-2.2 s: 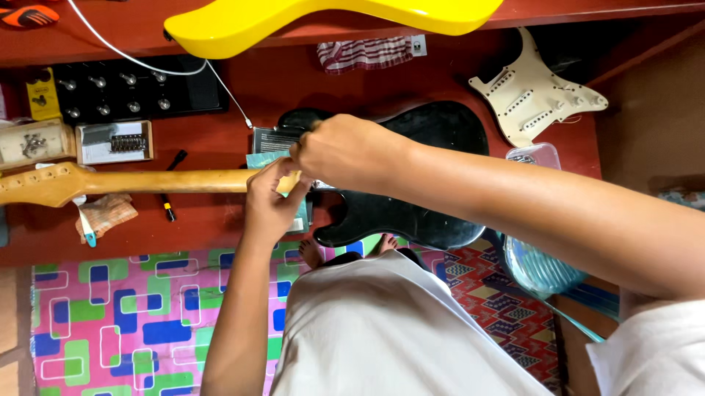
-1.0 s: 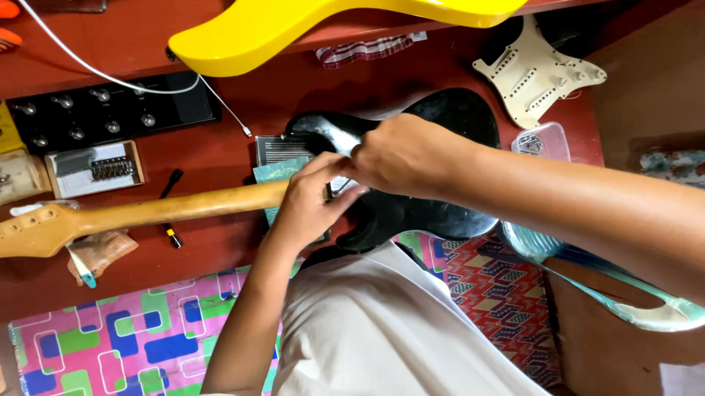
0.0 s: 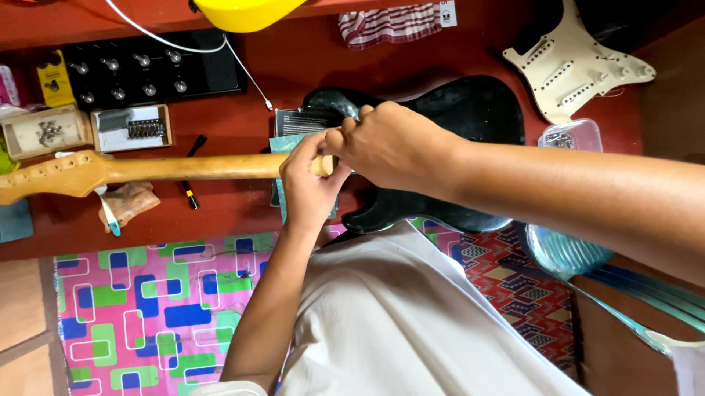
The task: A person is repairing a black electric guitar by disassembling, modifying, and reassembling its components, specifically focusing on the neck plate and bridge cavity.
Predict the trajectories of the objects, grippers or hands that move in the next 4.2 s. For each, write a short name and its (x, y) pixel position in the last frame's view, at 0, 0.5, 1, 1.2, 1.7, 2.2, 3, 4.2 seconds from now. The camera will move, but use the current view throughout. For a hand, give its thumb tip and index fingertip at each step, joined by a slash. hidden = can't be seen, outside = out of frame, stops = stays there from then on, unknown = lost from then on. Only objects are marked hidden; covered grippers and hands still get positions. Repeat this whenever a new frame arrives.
left hand: (346, 154)/(341, 137) (348, 167)/(356, 164) (355, 157)/(356, 148) (350, 162)/(353, 153) (358, 155)/(355, 156) (353, 161)/(357, 158) (336, 159)/(336, 168) (323, 155)/(335, 154)
right hand: (353, 155)/(352, 138) (363, 152)/(358, 147) (369, 135)/(381, 154) (365, 155)/(370, 146) (381, 146)/(381, 149) (371, 148)/(384, 147) (358, 151)/(345, 150) (367, 163)/(371, 165)

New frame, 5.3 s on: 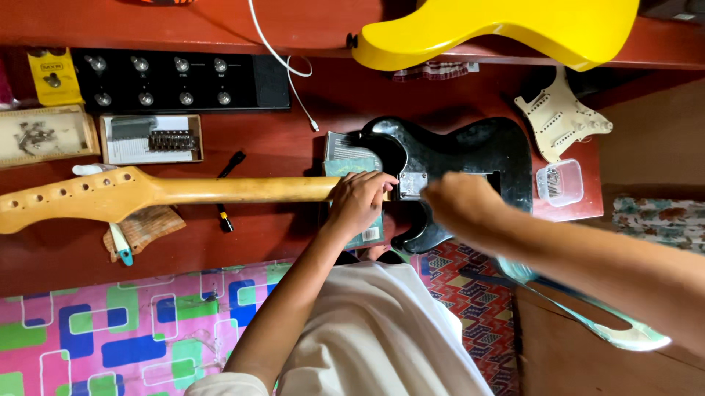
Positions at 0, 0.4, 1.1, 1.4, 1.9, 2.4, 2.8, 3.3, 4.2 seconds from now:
red-handled screwdriver: hidden hidden (448, 189) (437, 185) (532, 200) (504, 212) (508, 208) (504, 207) (493, 200)
left hand: (380, 186)/(394, 186) (428, 193)/(429, 196) (376, 194)/(390, 173) (375, 192)/(392, 175) (371, 212)/(404, 187) (470, 201)/(470, 195) (465, 194)/(466, 187) stops
right hand: (436, 203)/(447, 208) (433, 188)/(440, 179) (464, 202)/(465, 205) (448, 182)/(450, 187) (558, 211)/(546, 203) (511, 223)/(503, 212) (521, 223)/(509, 213) (518, 212)/(513, 206) (508, 202)/(503, 198)

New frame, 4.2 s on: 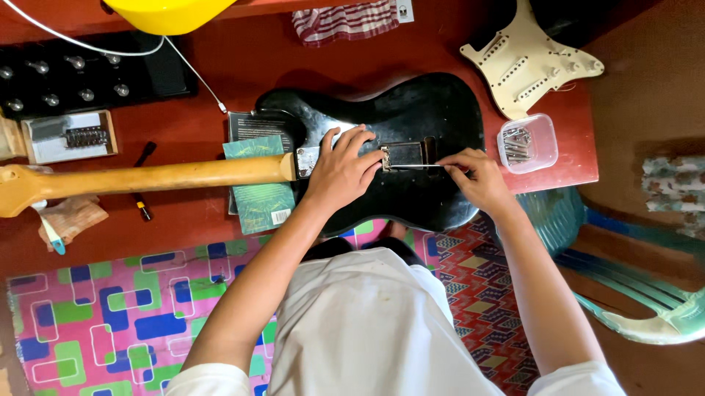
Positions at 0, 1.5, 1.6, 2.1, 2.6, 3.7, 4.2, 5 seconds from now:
red-handled screwdriver: (427, 166) (457, 165) (461, 162) (465, 158) (464, 162) (459, 167) (448, 176) (459, 169)
left hand: (380, 164)/(382, 156) (458, 175)/(459, 163) (465, 175)/(468, 169) (452, 165)/(453, 157) (458, 167)/(455, 164) (379, 170)/(376, 166) (373, 178)/(376, 173) (370, 171)/(367, 173)
right hand: (445, 168)/(439, 162) (454, 172)/(446, 152) (459, 171)/(450, 149) (456, 168)/(452, 134) (473, 170)/(465, 161) (478, 192)/(486, 179) (464, 196)/(471, 182) (474, 186)/(477, 173)

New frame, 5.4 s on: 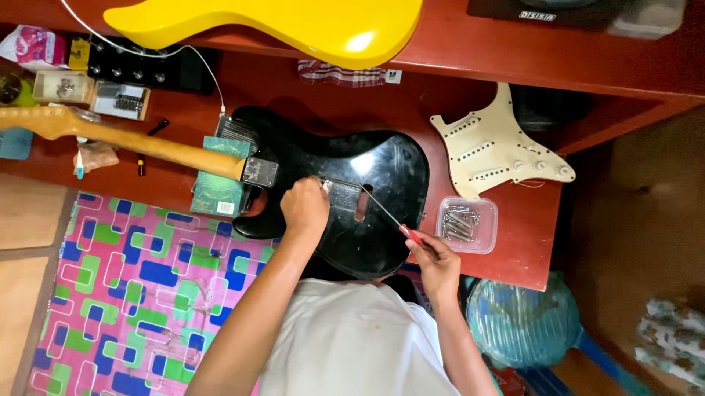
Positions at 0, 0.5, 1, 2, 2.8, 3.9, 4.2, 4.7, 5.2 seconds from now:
red-handled screwdriver: (395, 220) (401, 221) (388, 218) (520, 271) hidden hidden hidden hidden (485, 263)
left hand: (318, 193)/(318, 194) (319, 192)/(320, 195) (318, 194)/(325, 193) (341, 206)/(348, 206) (369, 286)/(393, 275) (92, 251)/(97, 234) (52, 212)/(51, 193) (63, 202)/(76, 166) (131, 218)/(135, 185)
right hand: (406, 242)/(415, 233) (409, 243)/(419, 234) (394, 237)/(404, 227) (513, 295)/(523, 296) (493, 268)/(511, 271) (82, 226)/(99, 214) (72, 194)/(114, 175) (94, 204)/(110, 196) (109, 189)/(119, 201)

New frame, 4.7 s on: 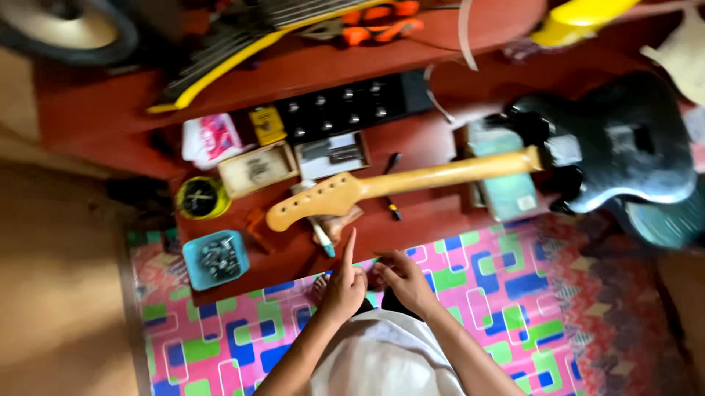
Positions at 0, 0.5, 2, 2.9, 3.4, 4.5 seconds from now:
gray metal tremolo block: hidden hidden (525, 182) outside (694, 137) outside
left hand: (356, 278)/(354, 232) (453, 252)/(444, 216) (510, 205)/(511, 189) outside (683, 155)/(677, 146) outside
right hand: (375, 266)/(373, 254) (468, 220)/(455, 235) (538, 180)/(550, 188) outside outside outside

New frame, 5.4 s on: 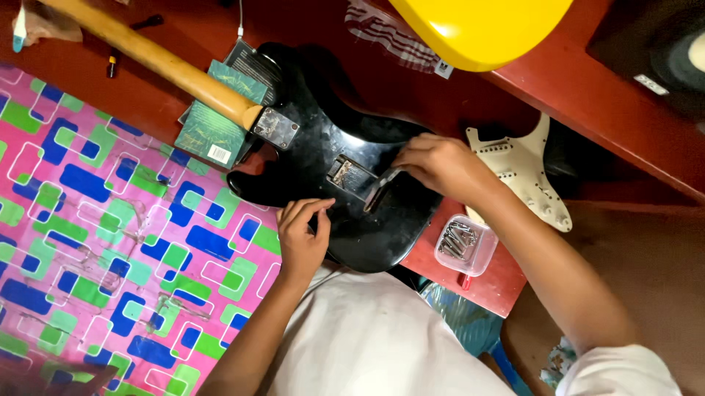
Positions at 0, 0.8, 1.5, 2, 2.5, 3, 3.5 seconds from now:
gray metal tremolo block: (387, 178) (423, 164) (435, 178) (443, 184) (453, 173) (419, 186) (371, 200)
left hand: (322, 209)/(335, 203) (337, 217)/(346, 209) (376, 176)/(382, 175) (359, 171)/(369, 172) (346, 164)/(359, 165) (349, 206)/(358, 206) (364, 233)/(357, 201)
right hand: (403, 168)/(399, 166) (435, 163)/(427, 162) (450, 181)/(442, 176) (455, 188)/(446, 181) (465, 177)/(457, 171) (431, 186)/(424, 186) (384, 195)/(379, 196)

